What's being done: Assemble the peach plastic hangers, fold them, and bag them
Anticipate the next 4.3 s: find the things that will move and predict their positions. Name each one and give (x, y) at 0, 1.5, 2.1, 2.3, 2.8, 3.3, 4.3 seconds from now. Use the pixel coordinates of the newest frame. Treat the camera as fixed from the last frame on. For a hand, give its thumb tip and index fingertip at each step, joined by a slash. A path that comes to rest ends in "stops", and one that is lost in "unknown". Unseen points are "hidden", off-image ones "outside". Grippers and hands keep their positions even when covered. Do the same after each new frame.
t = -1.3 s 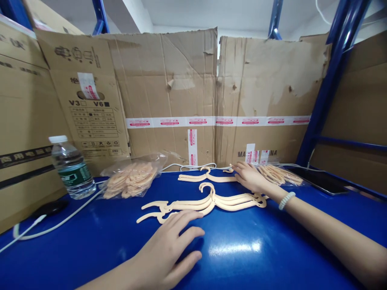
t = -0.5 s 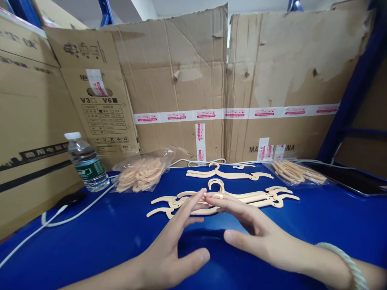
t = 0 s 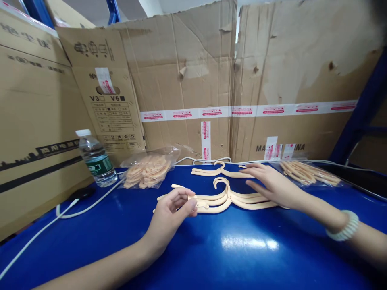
peach folding plastic hanger: (230, 202) (243, 175) (240, 187) (236, 190) (231, 169) (229, 197) (234, 198)
left hand: (197, 199)/(193, 197) (194, 200)/(188, 203) (193, 197)/(188, 203) (191, 195)/(183, 202) (192, 194)/(184, 196) (220, 266)/(221, 258) (209, 243)/(217, 220)
right hand: (246, 182)/(238, 176) (261, 186)/(262, 189) (259, 191)/(259, 191) (258, 195)/(257, 197) (259, 189)/(259, 191) (265, 211)/(263, 207) (269, 203)/(268, 202)

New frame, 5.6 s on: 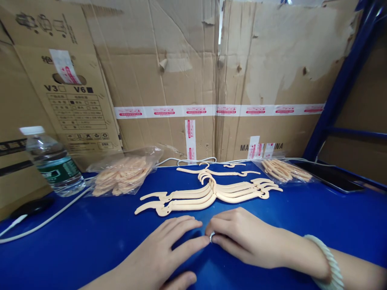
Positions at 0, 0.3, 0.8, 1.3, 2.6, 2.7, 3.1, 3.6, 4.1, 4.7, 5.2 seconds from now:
small peach hanger end piece: (233, 165) (233, 165) (233, 165) (233, 165) hidden hidden hidden (227, 163) (199, 179) (169, 204) (149, 195)
left hand: (189, 272)/(210, 244) (190, 273)/(210, 243) (195, 280)/(209, 243) (193, 282)/(211, 247) (188, 274)/(211, 242) (188, 273)/(211, 242) (209, 277)/(232, 248) (212, 276)/(233, 247) (207, 231)/(211, 210) (194, 204)/(192, 212) (181, 190)/(176, 194)
right hand: (216, 241)/(208, 244) (214, 240)/(204, 243) (213, 244)/(211, 247) (213, 245)/(213, 252) (229, 173)/(226, 181) (229, 165)/(229, 175) (223, 163)/(223, 159) (221, 164)/(222, 162) (218, 181)/(219, 181) (215, 166)/(219, 180) (220, 170)/(221, 172)

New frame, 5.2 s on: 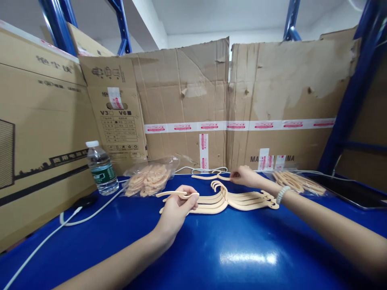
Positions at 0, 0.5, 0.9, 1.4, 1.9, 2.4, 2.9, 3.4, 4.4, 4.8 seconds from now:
peach folding plastic hanger: (218, 176) (220, 180) (229, 180) (232, 190) (227, 196) (229, 179) (226, 204) (225, 200) (219, 188) (218, 189)
peach folding plastic hanger: (227, 203) (227, 203) (227, 203) (227, 203) (227, 203) (227, 203) (227, 203) (225, 197) (218, 185) (218, 186)
peach folding plastic hanger: (226, 199) (226, 199) (226, 199) (226, 199) (226, 199) (226, 199) (226, 199) (223, 193) (218, 183) (217, 182)
peach folding plastic hanger: (224, 194) (224, 194) (224, 194) (224, 194) (224, 194) (224, 194) (224, 194) (222, 190) (216, 180) (216, 179)
small peach hanger end piece: (178, 194) (169, 194) (173, 194) (173, 194) (171, 198) (170, 195) (171, 218) (178, 199) (177, 189) (177, 190)
left hand: (200, 193)/(196, 196) (189, 194)/(186, 196) (186, 196)/(181, 200) (187, 200)/(182, 202) (188, 204)/(178, 207) (192, 202)/(189, 203) (212, 264)/(221, 231) (208, 256)/(210, 213) (198, 218)/(200, 203) (201, 232)/(212, 222)
right hand: (231, 179)/(232, 181) (243, 191)/(245, 195) (247, 198)/(242, 193) (247, 199)/(244, 198) (246, 203)/(242, 203) (245, 196)/(243, 194) (251, 215)/(253, 217) (250, 205)/(249, 209) (250, 206)/(241, 200) (253, 211)/(244, 206)

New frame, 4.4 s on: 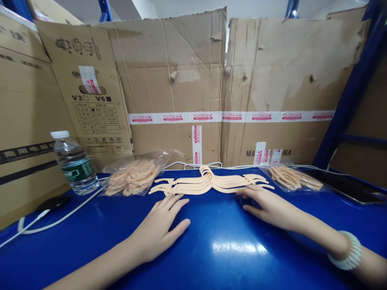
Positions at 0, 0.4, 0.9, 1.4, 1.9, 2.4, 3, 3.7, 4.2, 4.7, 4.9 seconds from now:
peach folding plastic hanger: (212, 186) (211, 187) (211, 187) (211, 187) (211, 187) (212, 186) (223, 176) (215, 189) (214, 191) (209, 186) (210, 195)
small peach hanger end piece: (163, 188) (163, 189) (163, 189) (163, 189) (163, 189) (163, 189) (172, 190) hidden hidden hidden hidden
left hand: (187, 221)/(190, 203) (190, 238)/(203, 227) (188, 239)/(200, 229) (188, 240)/(200, 232) (187, 241)/(199, 232) (187, 241)/(201, 231) (186, 218)/(188, 205) (187, 217)/(189, 200) (181, 203)/(183, 194) (178, 199)/(179, 190) (176, 197)/(176, 187)
right hand: (246, 205)/(236, 198) (249, 211)/(239, 205) (248, 211)/(238, 205) (249, 211)/(238, 204) (254, 205)/(242, 192) (249, 197)/(236, 190) (253, 194)/(259, 195) (250, 211)/(244, 204) (251, 194)/(252, 197) (249, 193)/(241, 182) (247, 193)/(241, 185)

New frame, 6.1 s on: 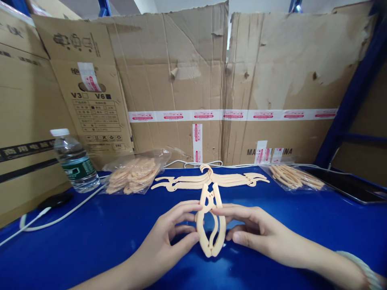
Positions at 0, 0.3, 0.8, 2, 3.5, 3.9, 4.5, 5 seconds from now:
peach folding plastic hanger: (211, 226) (211, 228) (209, 229) (209, 218) stops
peach folding plastic hanger: (212, 181) (212, 181) (212, 181) (212, 181) (212, 181) (212, 181) (211, 181) (218, 175)
left hand: (200, 231)/(205, 208) (203, 243)/(206, 201) (193, 255)/(205, 211) (192, 244)/(206, 226) (191, 239)/(203, 224) (190, 237)/(202, 223) (188, 234)/(199, 221) (185, 225)/(194, 212)
right hand: (230, 236)/(213, 211) (231, 238)/(214, 215) (230, 242)/(211, 211) (234, 236)/(214, 216) (238, 239)/(222, 228) (250, 200)/(241, 194) (248, 195)/(238, 184) (252, 185)/(254, 187)

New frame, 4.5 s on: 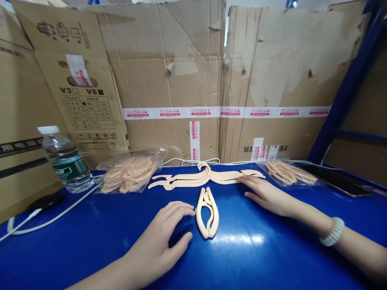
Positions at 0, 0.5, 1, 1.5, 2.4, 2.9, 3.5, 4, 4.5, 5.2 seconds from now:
peach folding plastic hanger: (209, 179) (216, 173) (214, 171) (207, 179) (208, 179) (217, 201) (209, 243) (209, 229) (213, 214) (233, 209)
left hand: (186, 232)/(198, 218) (183, 223)/(192, 209) (177, 195)/(165, 181) (183, 202)/(185, 195) (183, 202)/(184, 191) (182, 201)/(181, 189) (193, 210)/(189, 193) (195, 220)/(191, 216) (200, 232)/(205, 205) (199, 266)/(216, 222)
right hand: (245, 192)/(236, 181) (249, 181)/(251, 184) (252, 187)/(247, 185) (251, 193)/(242, 192) (256, 182)/(252, 164) (255, 184)/(247, 179) (228, 218)/(233, 211) (228, 232)/(210, 222) (233, 232)/(216, 211) (234, 217)/(225, 200)

